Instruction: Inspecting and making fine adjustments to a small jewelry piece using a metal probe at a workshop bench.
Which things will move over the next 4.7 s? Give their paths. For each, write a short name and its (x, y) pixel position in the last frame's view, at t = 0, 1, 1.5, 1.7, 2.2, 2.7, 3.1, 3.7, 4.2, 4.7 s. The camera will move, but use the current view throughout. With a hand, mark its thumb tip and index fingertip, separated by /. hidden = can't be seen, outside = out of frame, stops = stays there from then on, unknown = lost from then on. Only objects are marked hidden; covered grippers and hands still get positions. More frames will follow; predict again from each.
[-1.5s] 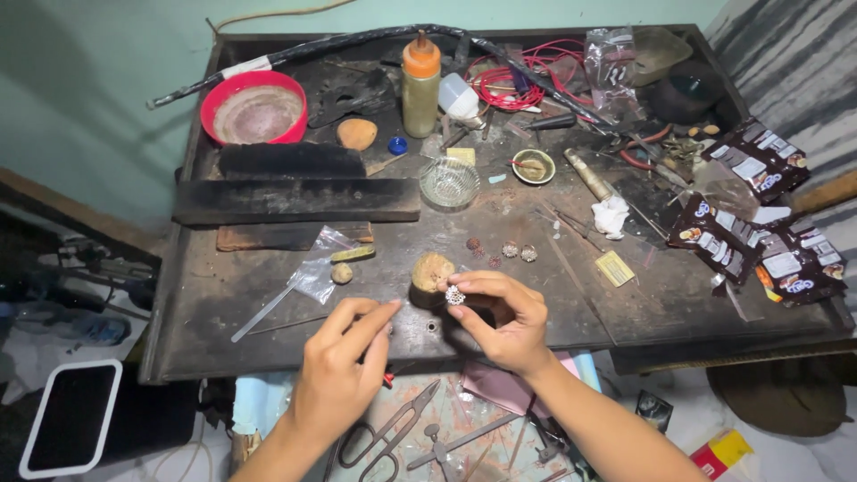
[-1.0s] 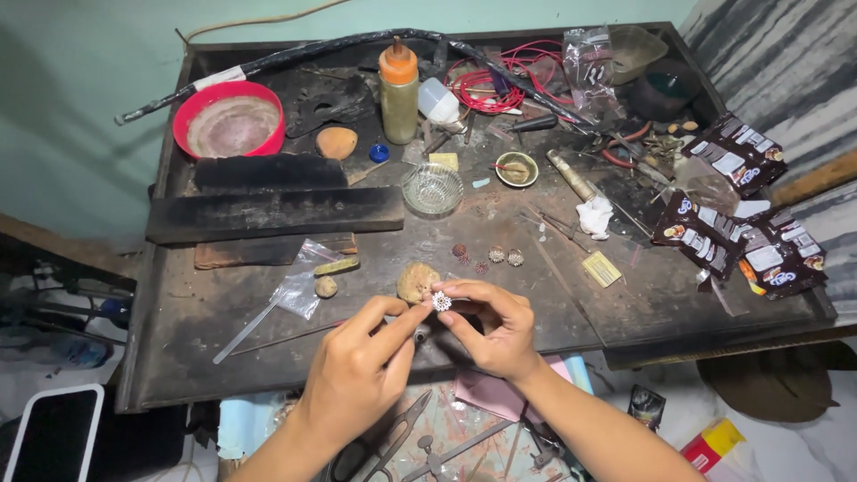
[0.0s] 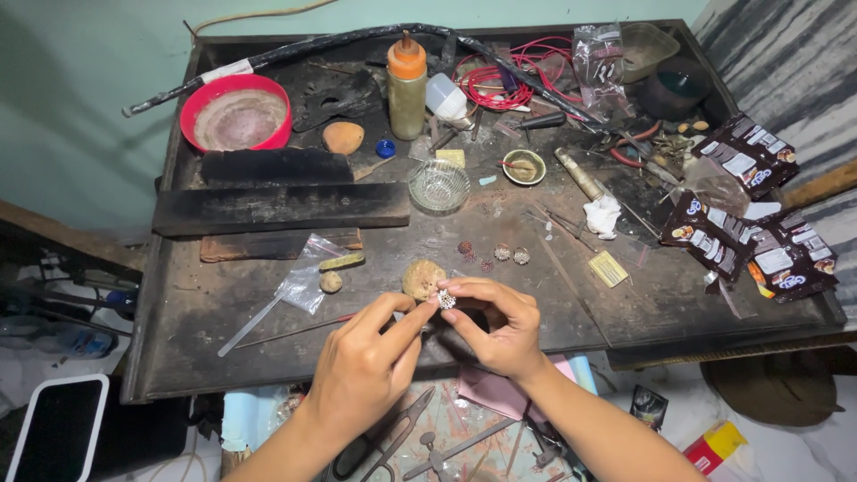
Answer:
small silver flower-shaped jewelry piece: (446, 299) (445, 302) (447, 305) (449, 305) (449, 304) (453, 308) (457, 310) stops
left hand: (411, 325)/(431, 305) (410, 329)/(433, 304) (417, 327)/(439, 312) (419, 325)/(439, 313) (415, 325)/(440, 310) (419, 330)/(445, 310) (431, 330)/(447, 310) (435, 336)/(446, 310) (437, 338)/(448, 313) (445, 341)/(455, 324)
right hand: (443, 310)/(451, 294) (443, 313)/(449, 300) (447, 313)/(454, 310) (449, 311)/(456, 311) (449, 311)/(458, 309) (455, 318)/(462, 308) (453, 325)/(464, 305) (450, 322)/(467, 311) (456, 317)/(470, 326) (467, 318)/(471, 331)

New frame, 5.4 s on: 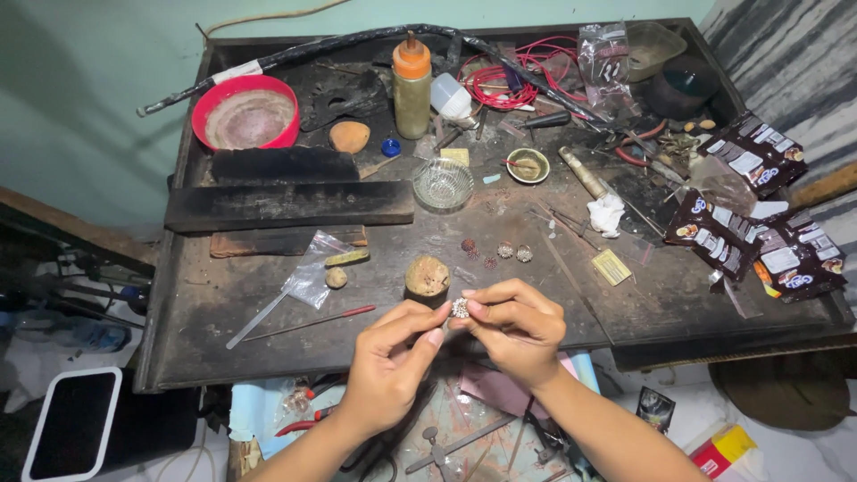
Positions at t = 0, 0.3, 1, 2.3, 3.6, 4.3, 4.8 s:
left hand: (439, 332)/(453, 311) (439, 334)/(454, 308) (441, 334)/(454, 322) (432, 335)/(454, 321) (304, 311)/(323, 284) (356, 360)/(371, 340) (358, 361)/(370, 342)
right hand: (461, 312)/(472, 317) (462, 310)/(473, 315) (468, 313)/(475, 328) (466, 313)/(470, 325) (454, 312)/(469, 287) (452, 308)/(462, 292) (451, 310)/(460, 293)

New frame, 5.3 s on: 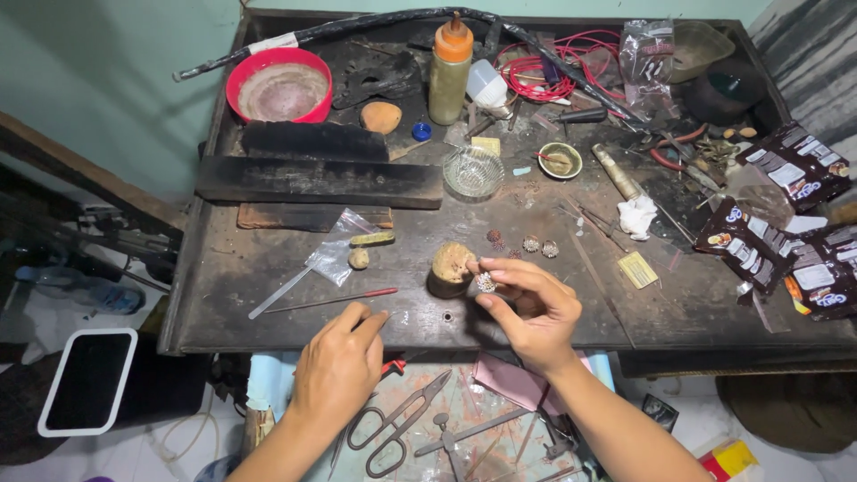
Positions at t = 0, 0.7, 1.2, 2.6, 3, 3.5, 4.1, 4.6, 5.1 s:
left hand: (369, 334)/(385, 316) (374, 336)/(385, 315) (376, 321)/(390, 305) (445, 314)/(475, 293) (443, 313)/(474, 292) (446, 315)/(471, 297) (441, 317)/(472, 295) (433, 310)/(472, 281) (443, 302)/(467, 295)

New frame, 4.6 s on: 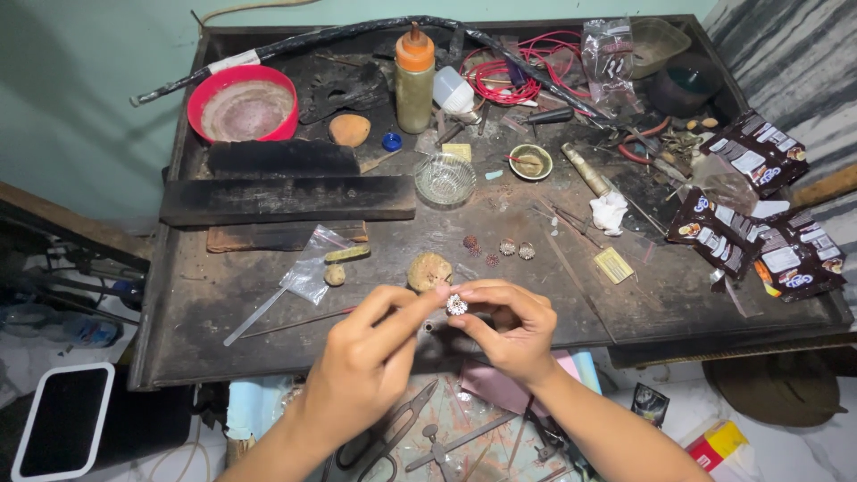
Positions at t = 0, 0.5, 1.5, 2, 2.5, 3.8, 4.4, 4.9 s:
short red-handled metal probe: hidden (390, 375) (403, 326) (400, 320) (397, 335) (391, 365) hidden hidden
left hand: (407, 323)/(443, 292) (416, 315)/(440, 306) (429, 313)/(441, 312) (430, 318)/(438, 312) (431, 323)/(439, 317) (429, 335)/(438, 326) (380, 330)/(402, 302) (433, 336)/(445, 303)

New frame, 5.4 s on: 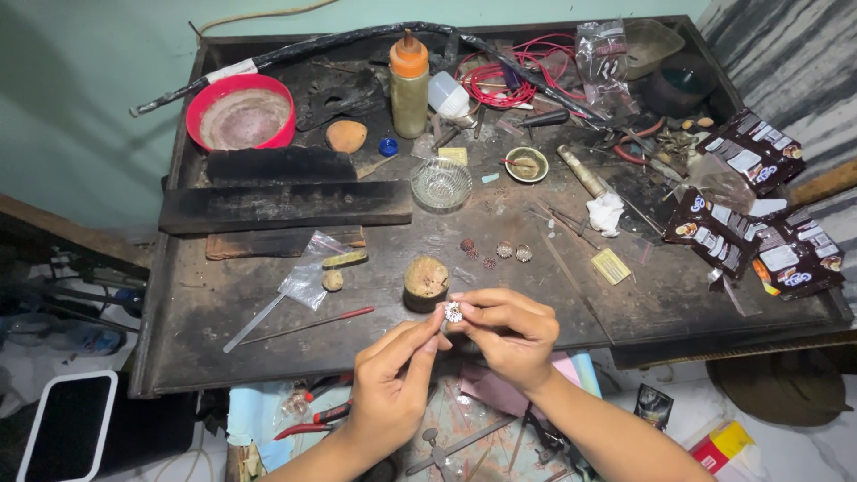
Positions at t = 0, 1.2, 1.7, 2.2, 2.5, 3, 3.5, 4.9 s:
small silver flower-shaped jewelry piece: (454, 312) (456, 315) (455, 313) (450, 302) (449, 297) stops
left hand: (433, 342)/(445, 311) (437, 342)/(452, 319) (433, 340)/(451, 318) (316, 296)/(331, 280) (309, 301)/(327, 287) (311, 321)/(329, 298) (359, 357)/(375, 336) (360, 355)/(369, 335)
right hand: (456, 318)/(462, 316) (467, 317)/(467, 326) (466, 315)/(466, 325) (446, 307)/(454, 301) (450, 303)/(458, 290) stops

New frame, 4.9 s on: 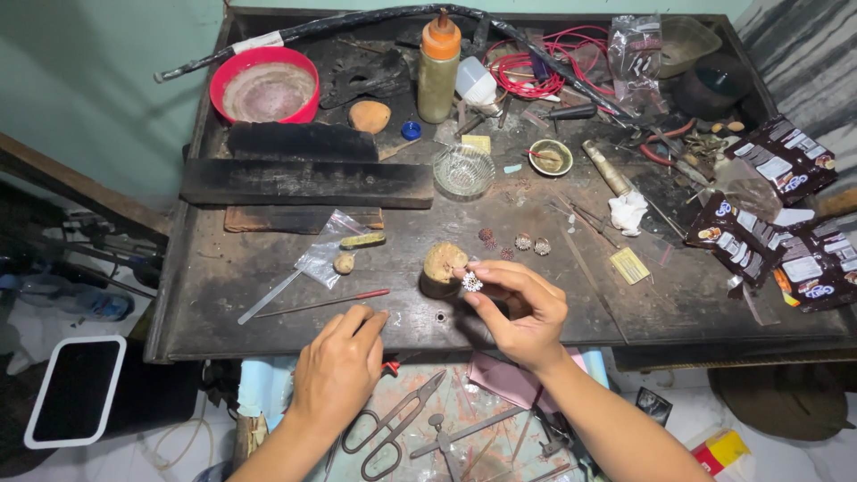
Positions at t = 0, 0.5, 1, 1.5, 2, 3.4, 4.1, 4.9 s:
left hand: (374, 336)/(384, 317) (376, 337)/(385, 317) (411, 311)/(435, 291) (438, 300)/(468, 283) (442, 301)/(469, 284) (438, 304)/(466, 285) (440, 305)/(470, 283) (433, 310)/(467, 296)
right hand: (468, 293)/(479, 278) (467, 294)/(478, 279) (471, 297)/(480, 278) (475, 294)/(485, 273) (471, 294)/(484, 277) (470, 293)/(482, 281) (471, 294)/(482, 283) (486, 290)/(486, 307)

